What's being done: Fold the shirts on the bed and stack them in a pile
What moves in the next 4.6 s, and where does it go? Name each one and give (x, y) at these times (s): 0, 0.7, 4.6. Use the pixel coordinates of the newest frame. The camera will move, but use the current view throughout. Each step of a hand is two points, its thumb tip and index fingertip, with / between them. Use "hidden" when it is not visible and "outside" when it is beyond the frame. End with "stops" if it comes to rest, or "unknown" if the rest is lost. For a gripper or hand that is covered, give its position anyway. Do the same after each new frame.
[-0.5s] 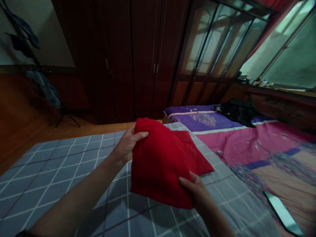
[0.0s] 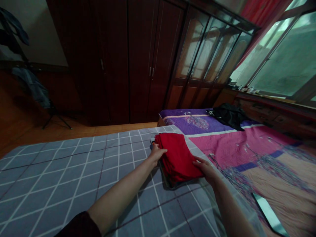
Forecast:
bunch of assorted shirts: (170, 179) (170, 179) (166, 167)
left hand: (172, 147)/(166, 142) (155, 159)/(151, 151) (113, 168)/(116, 164)
right hand: (192, 161)/(189, 156) (194, 154)/(197, 150) (187, 154)/(189, 157)

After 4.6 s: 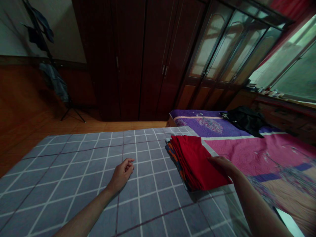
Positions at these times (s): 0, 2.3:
bunch of assorted shirts: (183, 170) (21, 205)
left hand: (134, 166)/(135, 162) (14, 193)/(20, 189)
right hand: (207, 159)/(209, 162) (55, 201)/(46, 201)

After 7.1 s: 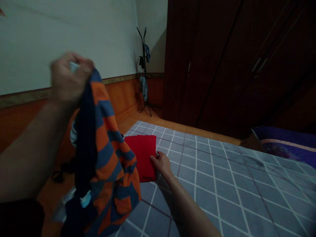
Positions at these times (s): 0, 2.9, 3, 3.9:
red printed T-shirt: hidden (146, 158) (146, 158) (145, 146)
bunch of assorted shirts: (103, 161) hidden (121, 181) (122, 175)
right hand: (152, 155)/(155, 153) (155, 151)/(155, 151) (153, 148)/(155, 148) (147, 154)/(143, 152)

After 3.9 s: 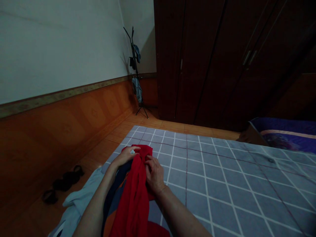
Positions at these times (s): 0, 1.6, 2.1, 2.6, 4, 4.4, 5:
red printed T-shirt: (145, 155) hidden (137, 141) (134, 123) (146, 164) (146, 165) (167, 190)
bunch of assorted shirts: (121, 197) hidden (103, 130) (139, 170) outside stops
right hand: (148, 166)/(143, 164) (238, 196)/(232, 191) stops

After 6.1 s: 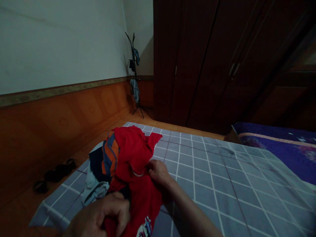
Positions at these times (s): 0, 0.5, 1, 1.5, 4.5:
red printed T-shirt: (142, 201) (214, 166) (182, 188) (180, 188) (176, 197)
bunch of assorted shirts: (118, 158) (118, 158) (118, 158) (112, 161) (112, 149)
left hand: (123, 230)/(113, 235) (173, 112)/(172, 107) (151, 147)/(157, 145) (120, 139)/(121, 136) (122, 212)/(132, 200)
right hand: (151, 172)/(145, 163) (299, 223)/(298, 216) (213, 219)/(206, 196) (204, 184)/(208, 188) unknown

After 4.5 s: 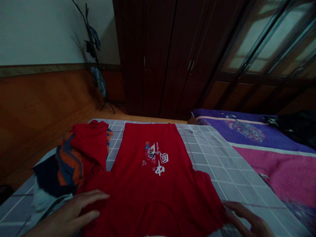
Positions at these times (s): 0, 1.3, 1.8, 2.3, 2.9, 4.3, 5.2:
red printed T-shirt: (152, 178) (153, 156) (151, 157) (151, 160) (151, 174) (143, 173) (143, 168)
left hand: (96, 214)/(107, 197) (130, 125)/(127, 126) (130, 126)/(127, 121) (132, 126)/(132, 121) (136, 129)/(135, 126) (149, 132)/(150, 126) (178, 199)/(187, 189)

